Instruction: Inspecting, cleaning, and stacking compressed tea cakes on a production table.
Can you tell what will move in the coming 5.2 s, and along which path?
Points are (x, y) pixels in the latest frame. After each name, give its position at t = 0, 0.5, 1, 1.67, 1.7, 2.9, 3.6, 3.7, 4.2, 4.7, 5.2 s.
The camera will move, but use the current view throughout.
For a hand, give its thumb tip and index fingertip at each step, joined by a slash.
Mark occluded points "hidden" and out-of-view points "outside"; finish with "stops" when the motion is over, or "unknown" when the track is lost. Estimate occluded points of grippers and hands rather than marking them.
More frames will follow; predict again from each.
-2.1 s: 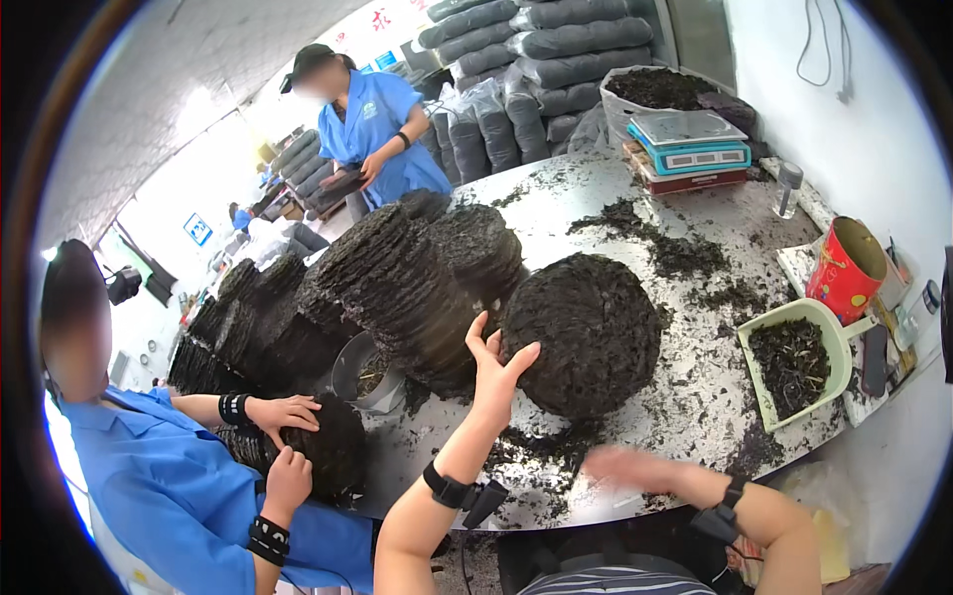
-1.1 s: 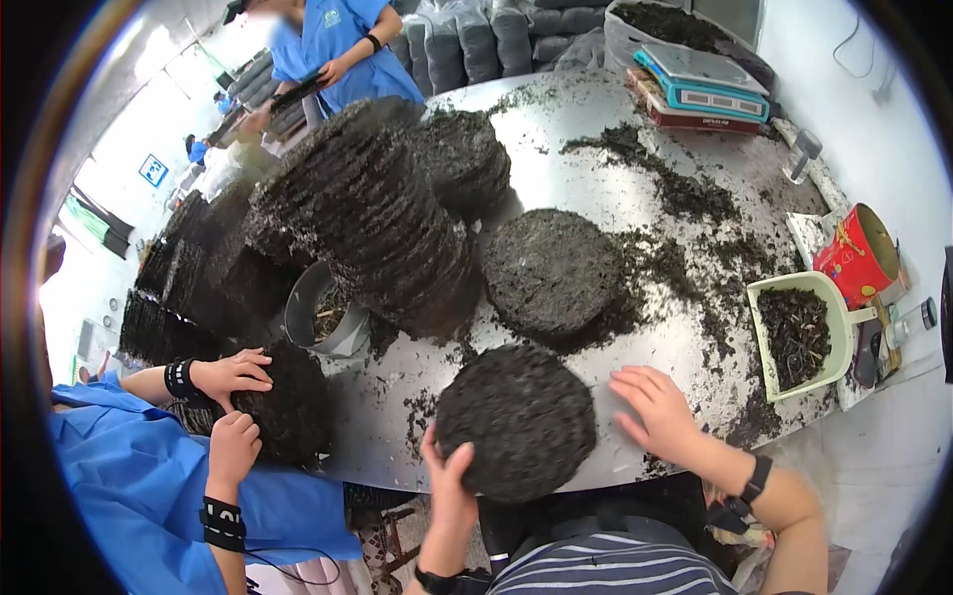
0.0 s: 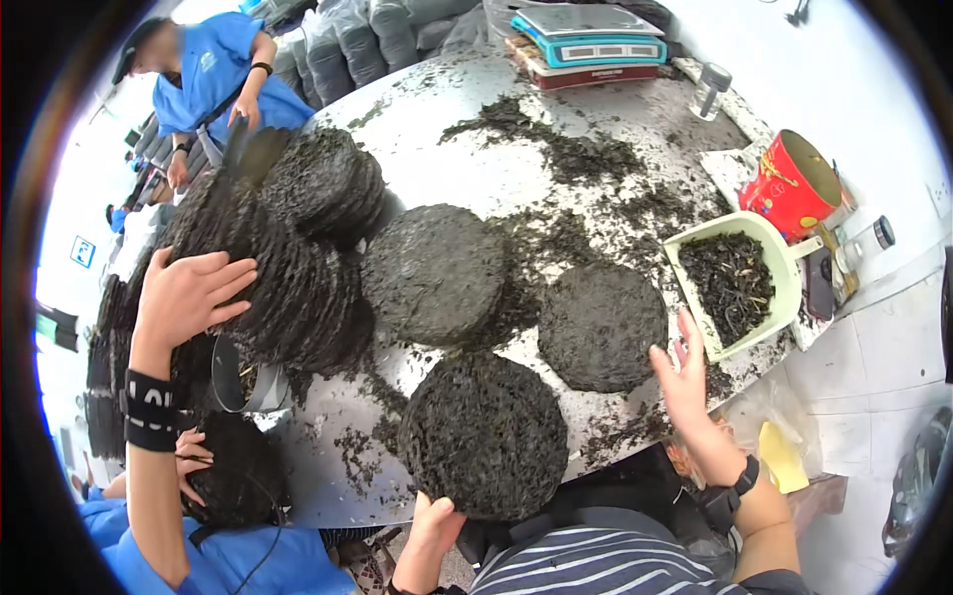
short stack of dark tea cakes: (484, 434) (490, 427) (484, 424) (480, 434) (478, 433) (483, 432) (524, 403) (522, 403) (523, 403) (528, 398) (475, 417)
left hand: (448, 503)/(446, 457) (439, 487)/(474, 451) (444, 483)/(478, 444) (488, 508)/(486, 463) (499, 515)/(488, 467) (459, 527)/(456, 465) (495, 482)/(494, 437) (494, 484)/(492, 435) (499, 480)/(496, 437) (502, 481)/(503, 440) (503, 493)/(484, 454)
right hand: (656, 351)/(681, 314) (568, 466)/(571, 395) (531, 519)/(519, 423) (545, 490)/(521, 442) (544, 492)/(519, 444) (661, 356)/(662, 348) (707, 327)/(711, 309) (669, 350)/(671, 341) (613, 276)/(613, 269) (746, 261)/(747, 254) (539, 507)/(521, 445)

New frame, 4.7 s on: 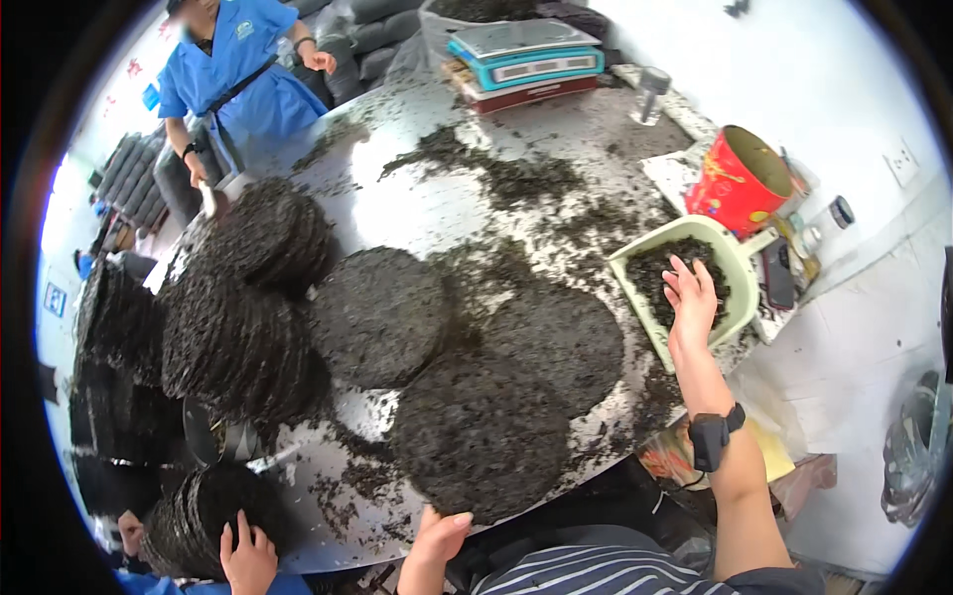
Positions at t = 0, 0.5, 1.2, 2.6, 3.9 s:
short stack of dark tea cakes: (479, 434) (426, 461) (423, 457) (430, 465) (427, 468)
left hand: (464, 518)/(462, 477) (466, 530)/(443, 494) (442, 520)/(429, 493) (425, 528)/(435, 503) (464, 529)/(445, 495)
right hand: (686, 266)/(688, 259) (502, 540)/(473, 484) (606, 375)/(608, 351) (557, 431)/(545, 380) (489, 526)/(460, 482)

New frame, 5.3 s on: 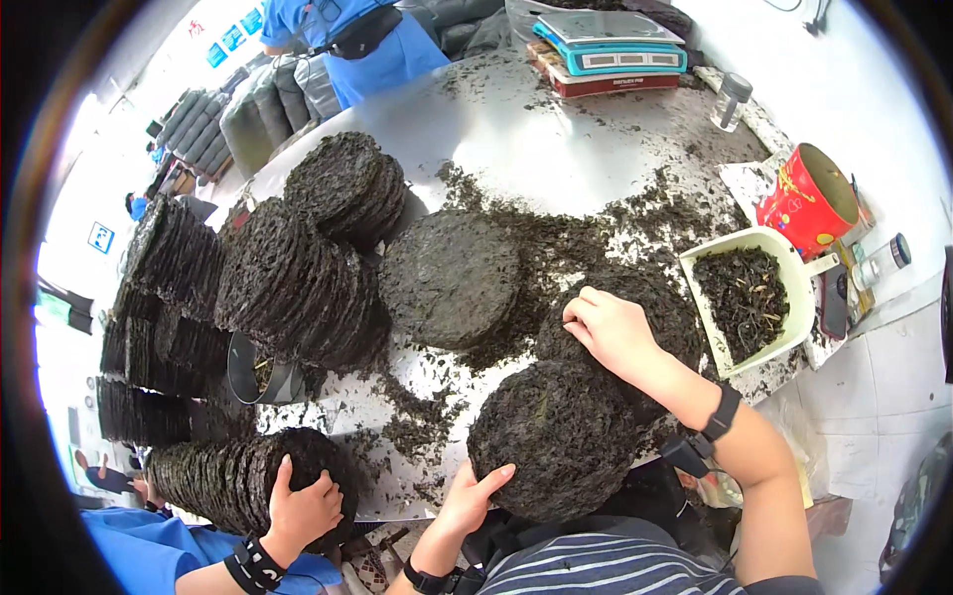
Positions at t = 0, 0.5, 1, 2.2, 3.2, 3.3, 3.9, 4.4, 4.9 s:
short stack of dark tea cakes: (554, 440) (596, 350) (607, 319) (597, 321) (582, 322) (580, 323) (581, 325) (576, 312) (565, 303)
left hand: (510, 468)/(508, 450) (536, 381)/(503, 339) (542, 376)/(494, 340) (606, 389)/(608, 370) (597, 369)/(595, 363) (596, 369)/(594, 362) (604, 372)/(600, 354) (607, 377)/(606, 362) (584, 375)/(606, 375)
right hand: (572, 327)/(574, 320) (710, 282)/(708, 270) (728, 300)/(714, 279) (631, 395)/(635, 389) (622, 376)/(626, 363) (621, 377)/(626, 363) (623, 379)/(634, 366) (633, 379)/(641, 375) (632, 371)/(635, 369)

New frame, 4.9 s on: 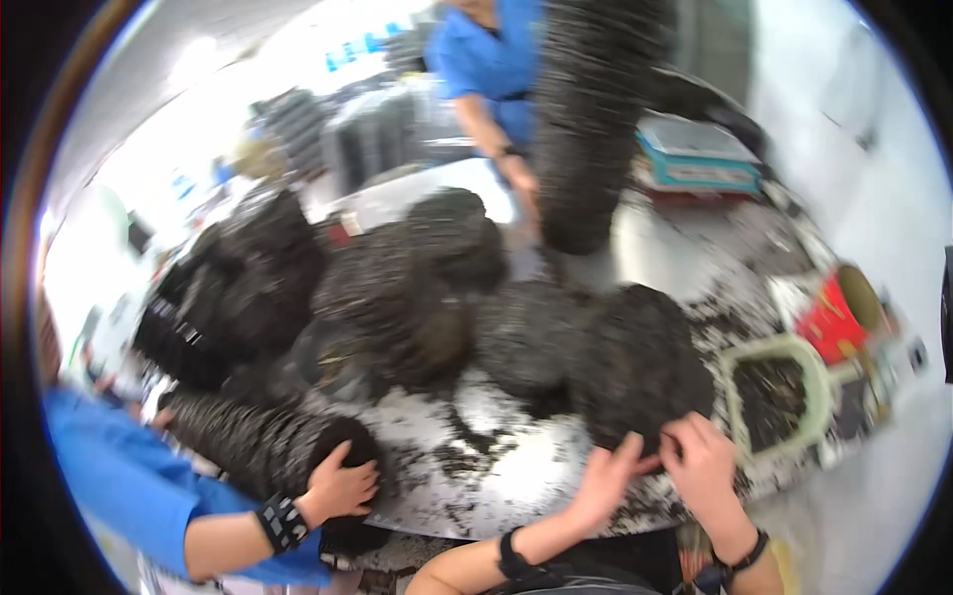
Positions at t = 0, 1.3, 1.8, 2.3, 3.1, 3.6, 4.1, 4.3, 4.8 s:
short stack of dark tea cakes: (637, 369) (682, 393) (649, 382) (649, 382) (649, 382) (649, 382) (649, 382) (649, 382) hidden
thick stack of dark tea cakes: (530, 338) (530, 338) (530, 338) (521, 363) (515, 381) (518, 407) (502, 426) (490, 432) (513, 436)
small bunch of dark tea cakes: hidden hidden hidden hidden hidden hidden (545, 401) (542, 397) (672, 378)
left hand: (633, 435)/(648, 441) (618, 470)/(628, 478) (593, 451)/(576, 424) (475, 366)/(464, 367) (508, 436)/(439, 406) (525, 471)/(492, 442) (501, 489)/(481, 456) (484, 482)/(483, 454) (456, 487)/(479, 466)
right hand: (672, 439)/(674, 436) (687, 454)/(697, 434) (718, 423)/(733, 397) (664, 443)/(676, 408) (608, 466)/(623, 413) (546, 473)/(557, 440) (570, 458)/(571, 427) (585, 453)/(581, 422) (739, 414)/(745, 397)

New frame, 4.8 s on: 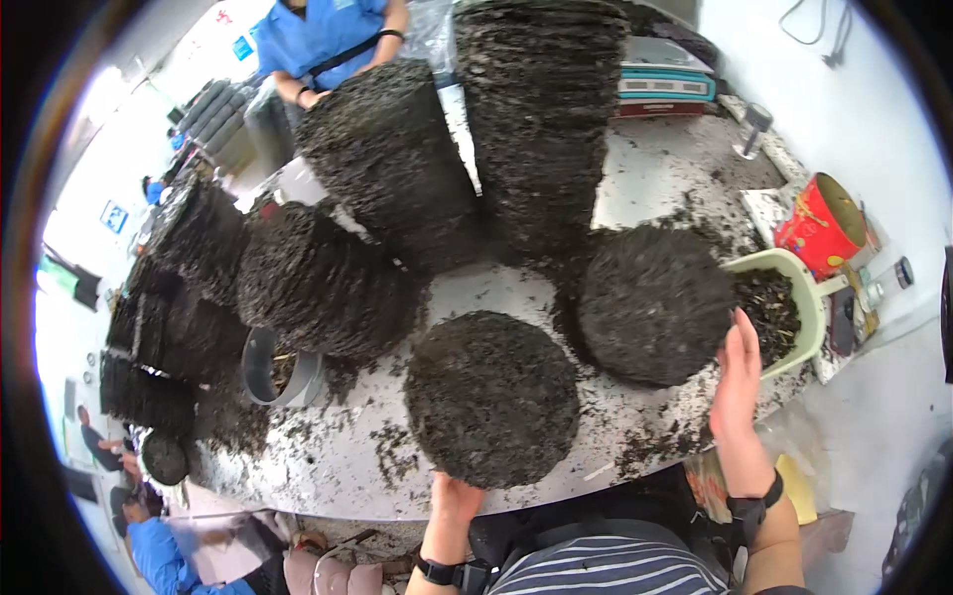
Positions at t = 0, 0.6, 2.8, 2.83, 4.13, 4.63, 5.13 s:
thick stack of dark tea cakes: (491, 399) (502, 399) (556, 422) (554, 422) hidden hidden hidden
left hand: (443, 466)/(462, 434) (447, 458)/(467, 429) (544, 515)/(539, 469) (546, 515)/(541, 469) unknown
right hand: (737, 336)/(738, 316) (660, 322)/(661, 314) (590, 360)/(582, 350) (589, 354)/(582, 350) (654, 351)/(649, 341) (673, 379)/(675, 372) (724, 368)/(716, 355)

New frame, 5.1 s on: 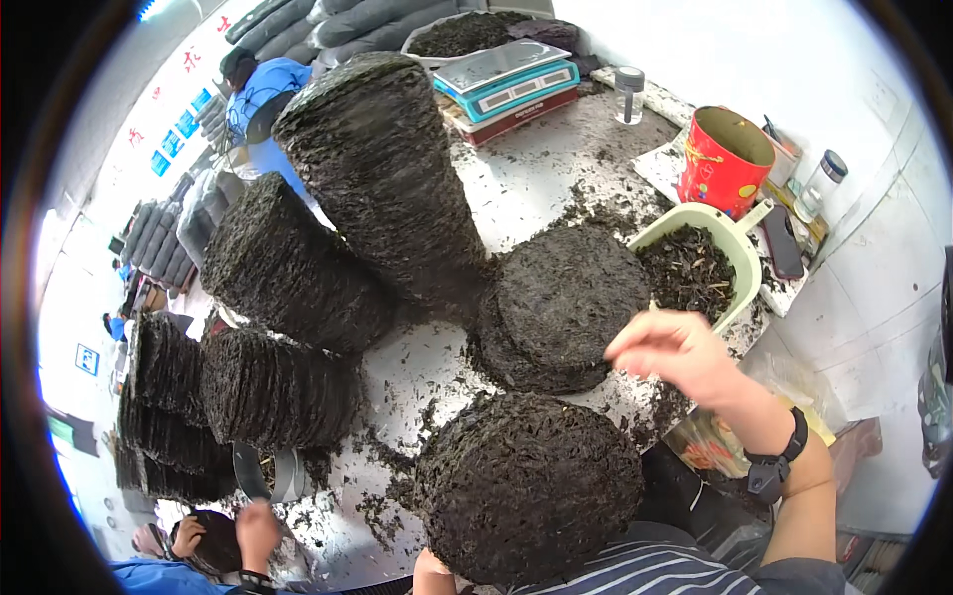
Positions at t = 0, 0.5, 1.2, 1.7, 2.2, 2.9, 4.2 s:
right hand: (626, 365)/(613, 354) (581, 419)/(581, 410) (637, 353)/(622, 340) (650, 329)/(645, 326) (582, 407)/(579, 407) (714, 294)/(710, 283) (633, 282)/(635, 268)

